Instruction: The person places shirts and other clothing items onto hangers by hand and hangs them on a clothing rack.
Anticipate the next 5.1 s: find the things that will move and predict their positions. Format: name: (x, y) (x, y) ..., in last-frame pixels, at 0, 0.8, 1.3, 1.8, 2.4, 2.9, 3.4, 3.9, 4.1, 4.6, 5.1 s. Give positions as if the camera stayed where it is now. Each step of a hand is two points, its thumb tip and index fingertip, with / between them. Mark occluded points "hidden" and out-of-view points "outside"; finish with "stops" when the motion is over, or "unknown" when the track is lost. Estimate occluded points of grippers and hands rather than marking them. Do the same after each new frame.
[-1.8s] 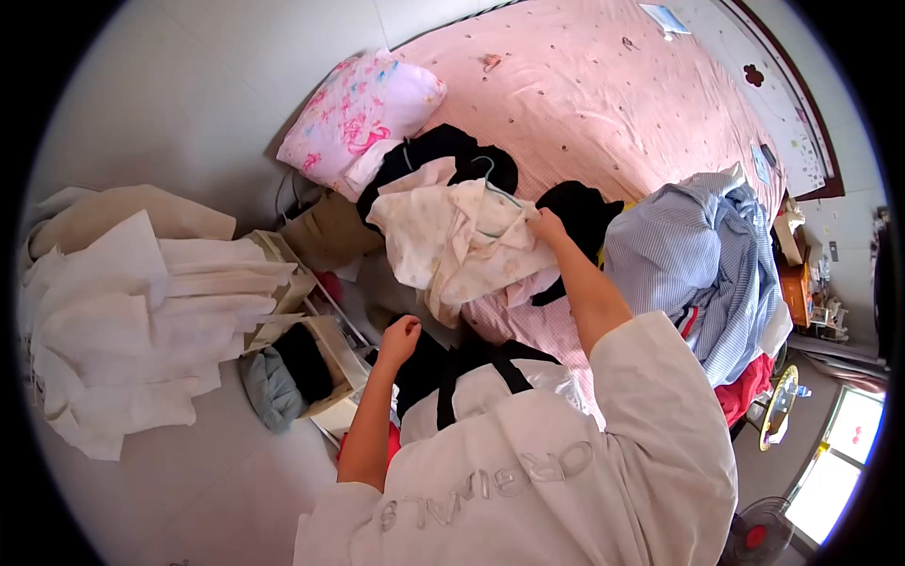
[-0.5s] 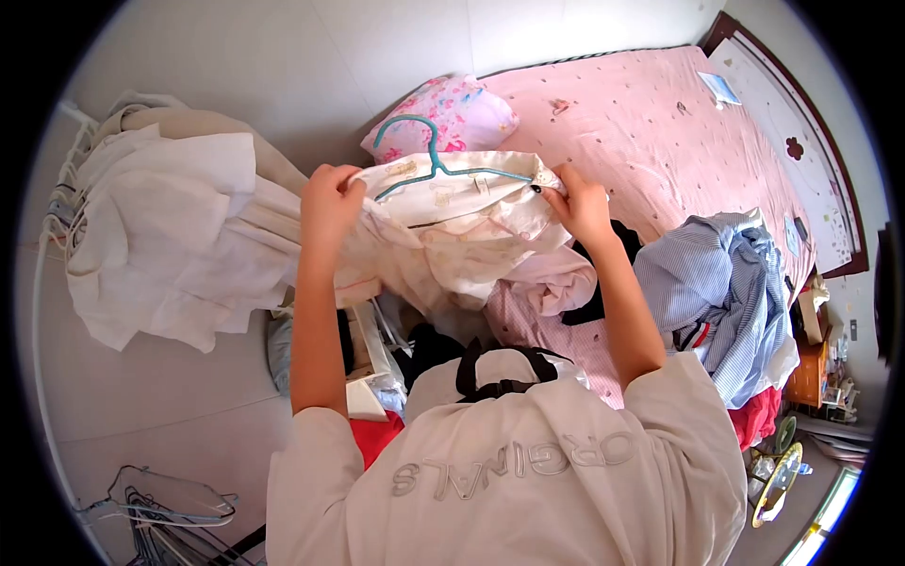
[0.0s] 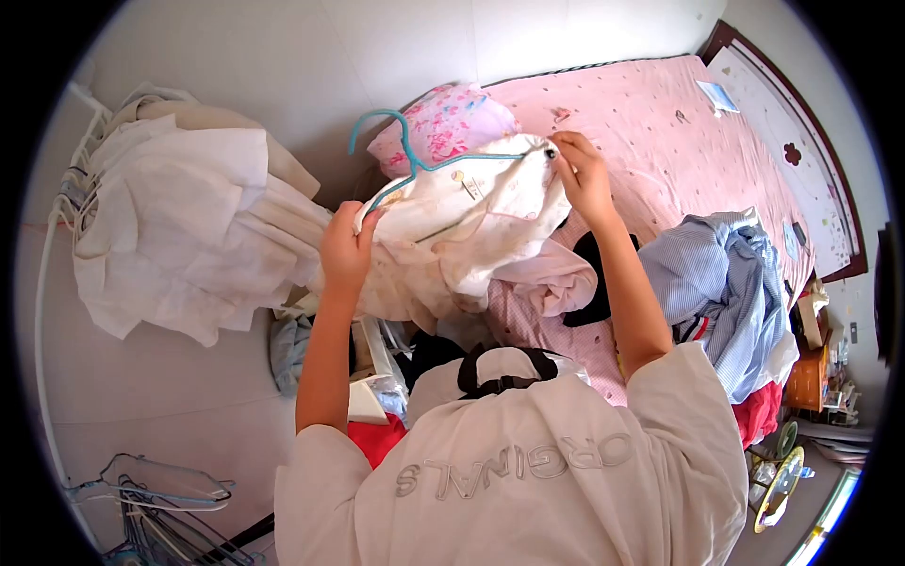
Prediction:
cream patterned pajama shirt: (445, 233) (395, 232) (389, 232) (401, 241) (382, 245) (362, 242) (278, 306) (225, 319) (203, 327) (167, 332) (157, 335)
teal hanger: (424, 175) (376, 149) (367, 163) (368, 168) (401, 132) (257, 165) (188, 250) (139, 300) (131, 306) (98, 300) (93, 320)
left hand: (381, 211)/(366, 211) (299, 188)/(294, 191) (307, 215)/(293, 193) (357, 229)/(317, 186) (234, 273)/(233, 270) (225, 239)/(219, 236) (160, 294)/(152, 294) (135, 340)/(128, 339) (143, 356)/(125, 371) (188, 339)/(168, 338) (192, 308)/(179, 316)
right hand: (553, 159)/(550, 147) (460, 132)/(451, 116) (449, 141)/(442, 130) (449, 147)/(438, 136) (477, 121)/(468, 111) (441, 95)/(431, 66) (361, 174)/(356, 155) (218, 220)/(213, 202) (184, 235)/(199, 217) (143, 256)/(161, 246) (132, 265)/(141, 266)

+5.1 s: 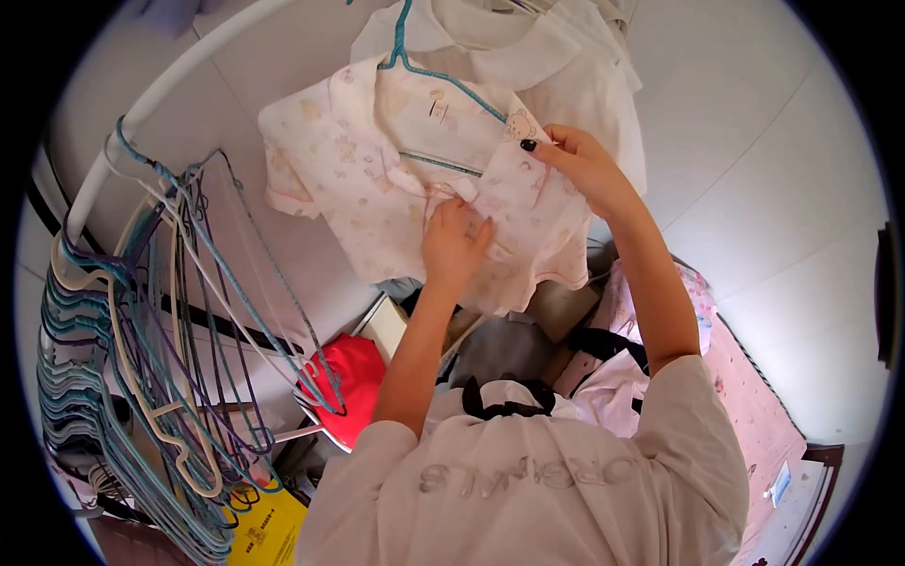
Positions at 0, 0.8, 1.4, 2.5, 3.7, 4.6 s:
cream patterned pajama shirt: (438, 191) (442, 194) (454, 227) (454, 247) (441, 173) (489, 137)
teal hanger: (413, 82) (438, 85) (418, 124) (428, 155) (448, 23) outside
left hand: (483, 218)/(468, 205) (459, 212)/(441, 212) (407, 153)/(365, 131) (366, 181)/(369, 184) (459, 214)/(426, 194) (481, 241)/(478, 230)
right hand: (531, 145)/(521, 147) (544, 144)/(539, 147) (547, 142)/(534, 135) (517, 147)/(519, 136) (572, 92)/(554, 71) (546, 42)/(550, 23)

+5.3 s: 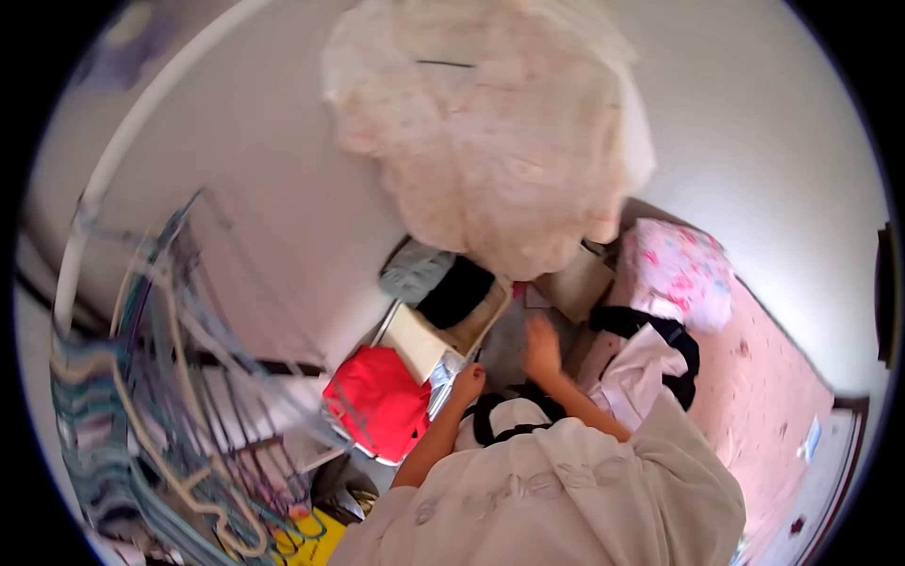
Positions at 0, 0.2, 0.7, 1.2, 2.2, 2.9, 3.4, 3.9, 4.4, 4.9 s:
small black garment: hidden (675, 466) (675, 466) (675, 466) (743, 465) (679, 387) (687, 392) (723, 407) (642, 377) (644, 389)
left hand: (483, 373)/(481, 368) (501, 370)/(501, 367) (554, 393)/(553, 392) (607, 403)/(605, 402) (638, 413)/(645, 398) (661, 384)/(660, 380) (633, 393)/(647, 380) (665, 432)/(680, 384) (617, 336)/(619, 333) (630, 366)/(635, 358)
right hand: (524, 352)/(530, 323) (554, 370)/(568, 356) (600, 447)/(610, 453) (640, 460)/(643, 486) (750, 435)/(757, 440) (639, 423)/(655, 409) (662, 423)/(674, 414) (729, 400)/(738, 385) (636, 409)/(659, 397) (658, 396)/(654, 397)

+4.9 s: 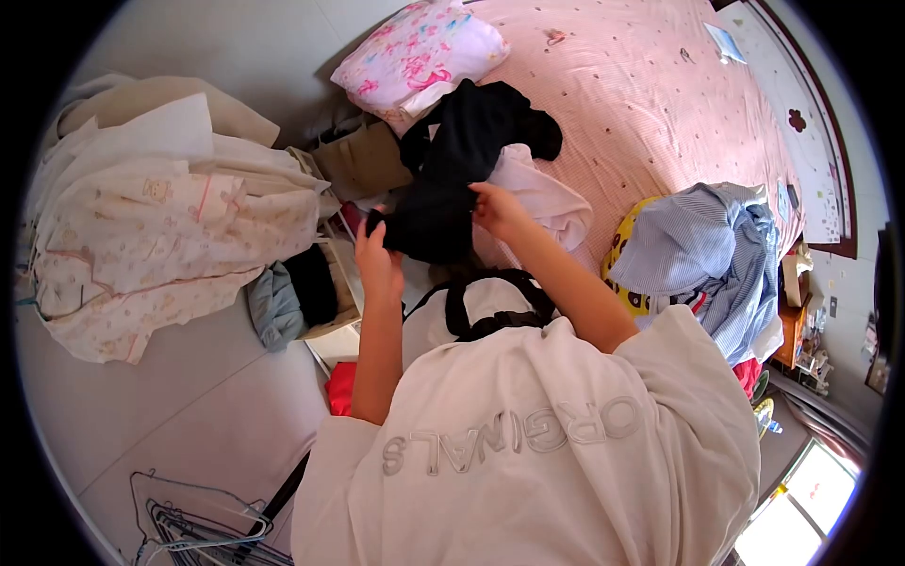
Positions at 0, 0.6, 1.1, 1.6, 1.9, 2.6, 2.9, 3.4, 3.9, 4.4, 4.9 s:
small black garment: (436, 205) (468, 175) (441, 176) (468, 154) (469, 121) (460, 170) (512, 159) (480, 154) (461, 164) (474, 172) (476, 167)
left hand: (379, 221)/(380, 206) (422, 219)/(406, 210) (415, 196)/(403, 207) (465, 181)/(444, 159) (468, 159)/(421, 128) (437, 216)/(408, 175) (458, 210)/(450, 192) (380, 211)/(368, 199) (424, 132)/(401, 77) (445, 142)/(452, 115) (449, 131)/(439, 116)
right hand: (471, 184)/(471, 188) (484, 126)/(488, 129) (429, 233)/(431, 178) (470, 118)/(450, 102) (449, 33)/(413, 16) (500, 79)/(471, 63) (567, 88)/(550, 74) (604, 94)/(597, 77) (438, 89)/(418, 75) (451, 104)/(438, 94) (515, 113)/(529, 89)

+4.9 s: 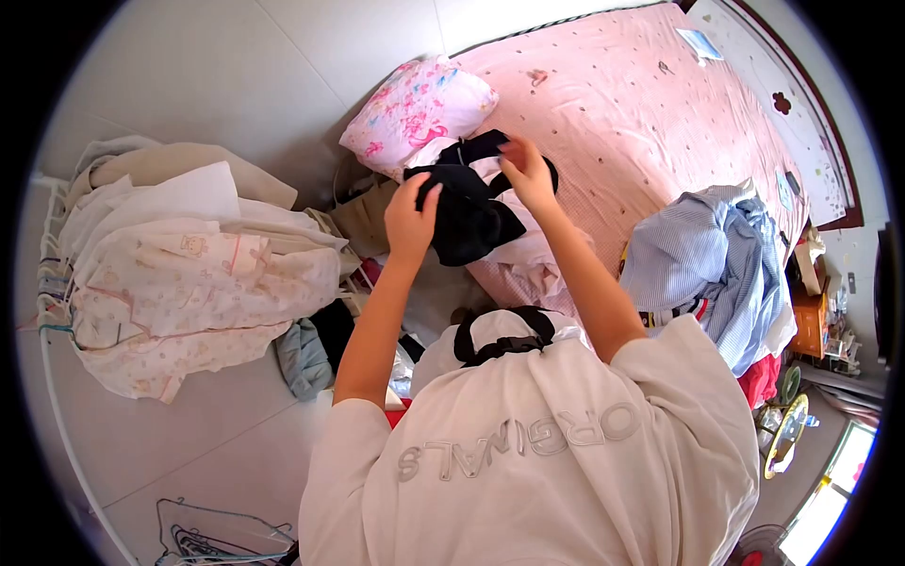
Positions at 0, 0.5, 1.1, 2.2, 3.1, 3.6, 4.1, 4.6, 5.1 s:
small black garment: (467, 215) (427, 233) (394, 254) (355, 322) (404, 270) (464, 248) (481, 250) (367, 313) (315, 403)
left hand: (438, 186)/(429, 174) (376, 229)/(373, 231) (338, 269)/(322, 283) (347, 278)/(328, 267) (343, 261)/(365, 237) (374, 278)/(366, 274) (415, 274)/(400, 273) (318, 299)/(314, 305) (261, 398)/(262, 405)
right hand: (499, 161)/(508, 137) (462, 209)/(465, 203) (432, 214)/(431, 193) (321, 293)/(311, 270) (443, 244)/(442, 231) (586, 128)/(579, 135) (551, 201)/(572, 169) (421, 295)/(404, 259) (354, 386)/(341, 365)

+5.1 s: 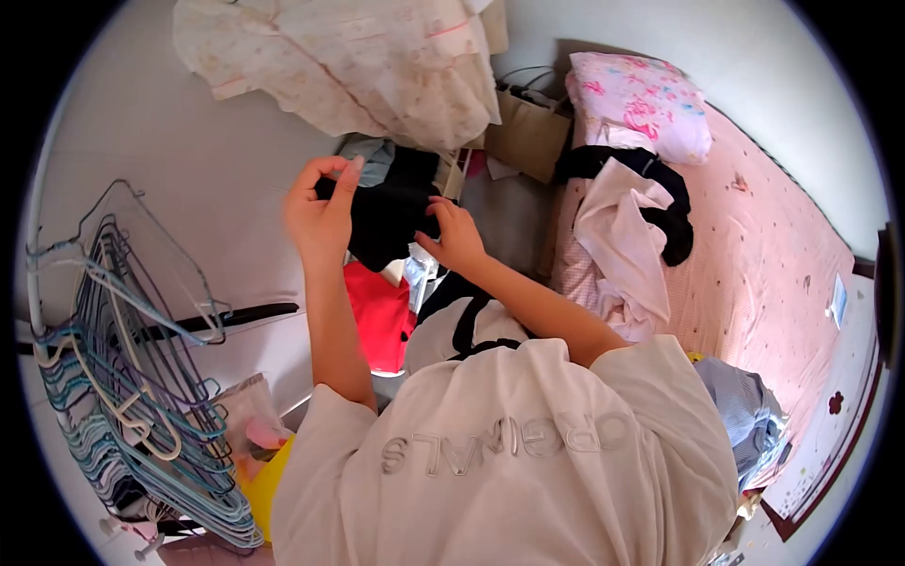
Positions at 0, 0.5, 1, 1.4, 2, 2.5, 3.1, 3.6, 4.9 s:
small black garment: (385, 219) (327, 233) (322, 199) (312, 186) (328, 165) (343, 180) (337, 258) (321, 344) (332, 293)
thin white hanger: (120, 290) (120, 290) (120, 290) (120, 290) (120, 290) (120, 290) (120, 290) (120, 290) (409, 186)
left hand: (357, 162)/(346, 170) (270, 233)/(249, 220) (255, 234)/(259, 231) (264, 219)/(274, 216) (263, 222)/(263, 221) (279, 246)/(275, 252) (286, 262)/(286, 269) (296, 310)/(290, 320) (292, 272)/(289, 263)
right hand: (420, 238)/(430, 210) (391, 151)/(389, 146) (334, 124)/(330, 119) (322, 95)/(322, 95) (335, 98)/(329, 88) (358, 96)/(355, 92) (250, 197)/(230, 177) (173, 308)/(132, 277) (579, 168)/(564, 171)

